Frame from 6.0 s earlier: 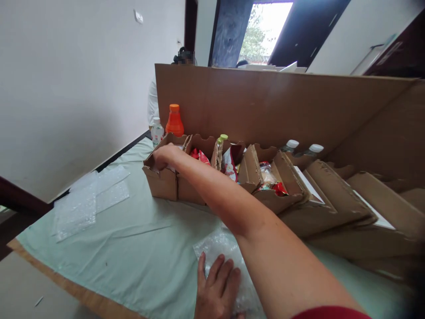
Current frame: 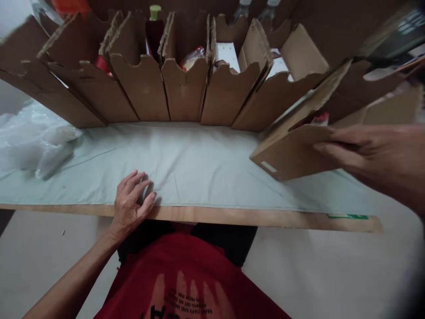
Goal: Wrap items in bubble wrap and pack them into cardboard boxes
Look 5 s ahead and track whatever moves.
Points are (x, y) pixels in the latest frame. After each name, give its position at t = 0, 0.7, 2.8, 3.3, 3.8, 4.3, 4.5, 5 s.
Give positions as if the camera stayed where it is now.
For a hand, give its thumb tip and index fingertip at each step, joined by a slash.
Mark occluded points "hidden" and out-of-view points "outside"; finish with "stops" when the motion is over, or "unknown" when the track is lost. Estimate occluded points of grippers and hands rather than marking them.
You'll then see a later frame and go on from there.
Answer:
bubble wrap sheet: hidden hidden (27, 176) (162, 173) (197, 170) (193, 171) (169, 159) (168, 167)
cardboard box with red and pink snack packets: (325, 128) (285, 123) stops
left hand: (152, 192)/(153, 184) (157, 195)/(154, 182) outside (117, 144)/(123, 146) (150, 173)/(147, 157) (160, 174)/(166, 169) (147, 160)/(146, 159) (118, 175)/(129, 160)
right hand: (315, 144)/(318, 145) (411, 230)/outside unknown

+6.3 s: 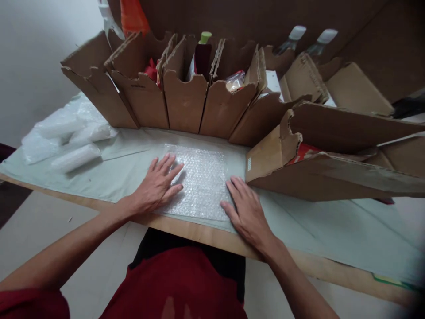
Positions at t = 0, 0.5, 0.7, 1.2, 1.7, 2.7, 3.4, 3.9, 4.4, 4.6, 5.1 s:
bubble wrap sheet: (194, 183) (194, 183) (194, 183) (200, 184) (203, 182) (197, 195) (200, 183) (207, 181) (207, 181) (200, 178) (193, 180)
left hand: (180, 186)/(183, 167) (171, 216)/(181, 190) (166, 213)/(177, 193) (163, 193)/(166, 190) (172, 176)/(170, 179) (169, 189)/(165, 180) (185, 200)/(190, 188) (184, 202)/(191, 189) (186, 201)/(191, 186) (188, 205)/(195, 192) (159, 198)/(172, 184)
right hand: (220, 200)/(222, 181) (230, 208)/(219, 204) (221, 216)/(213, 205) (238, 199)/(231, 199) (227, 187)/(231, 172) (227, 184)/(227, 170) (196, 187)/(192, 170) (352, 181)/(354, 169) (254, 200)/(248, 188) (199, 190)/(194, 175) (193, 222)/(176, 208)

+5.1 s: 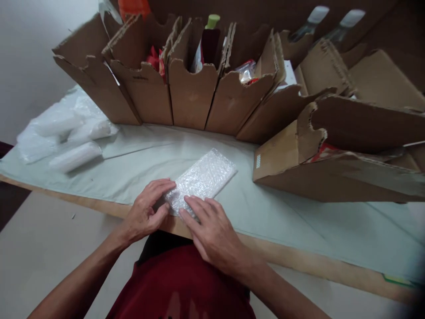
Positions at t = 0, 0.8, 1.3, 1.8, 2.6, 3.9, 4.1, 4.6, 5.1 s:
bubble wrap sheet: (201, 182) (210, 196) (212, 195) (210, 192) (212, 184) outside outside (358, 167) (352, 167)
left hand: (165, 201)/(179, 186) (185, 219)/(199, 216) (198, 207)/(197, 205) (197, 211)/(201, 196) (192, 195)/(187, 182) (333, 188)/(356, 196) (323, 187)/(362, 193) (323, 188)/(361, 192) (322, 187)/(359, 193)
right hand: (201, 225)/(183, 210) (220, 237)/(212, 212) (221, 213)/(219, 201) (219, 220)/(212, 211) (218, 198)/(215, 187) outside outside (356, 167)/(372, 169) (293, 168)/(284, 169)

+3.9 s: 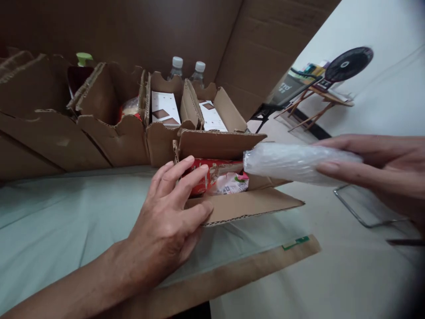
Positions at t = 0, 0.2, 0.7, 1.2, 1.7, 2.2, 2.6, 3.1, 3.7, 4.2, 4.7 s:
bubble wrap sheet: (296, 163) (266, 165) (209, 183) (204, 186) (198, 189) stops
cardboard box with red and pink snack packets: (229, 182) (229, 182) (229, 182) (229, 182) (229, 182) (207, 208) (65, 246) hidden (37, 225) (283, 256) (289, 230)
left hand: (196, 210)/(210, 213) (194, 210)/(212, 209) (194, 210)/(211, 208) (193, 209)/(211, 209) (181, 213)/(150, 165) (157, 240)/(153, 211) outside/(10, 231) unknown
right hand: (319, 166)/(306, 158) (281, 162)/(269, 157) (219, 177)/(223, 179) (190, 186)/(183, 190) (316, 184)/(317, 166) (233, 226)/(233, 210) (150, 255)/(163, 218) unknown

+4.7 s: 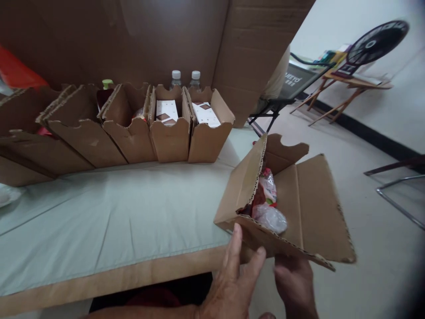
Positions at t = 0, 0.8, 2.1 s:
cardboard box with red and pink snack packets: (276, 204) (251, 126) (228, 123)
cardboard box with white carton: (207, 127) (207, 127) (278, 210)
left hand: outside/(263, 247) (172, 227)/(180, 218) (207, 214)/(200, 178)
right hand: (263, 236)/(265, 226) (247, 149)/(250, 146) (266, 251)/(282, 236)

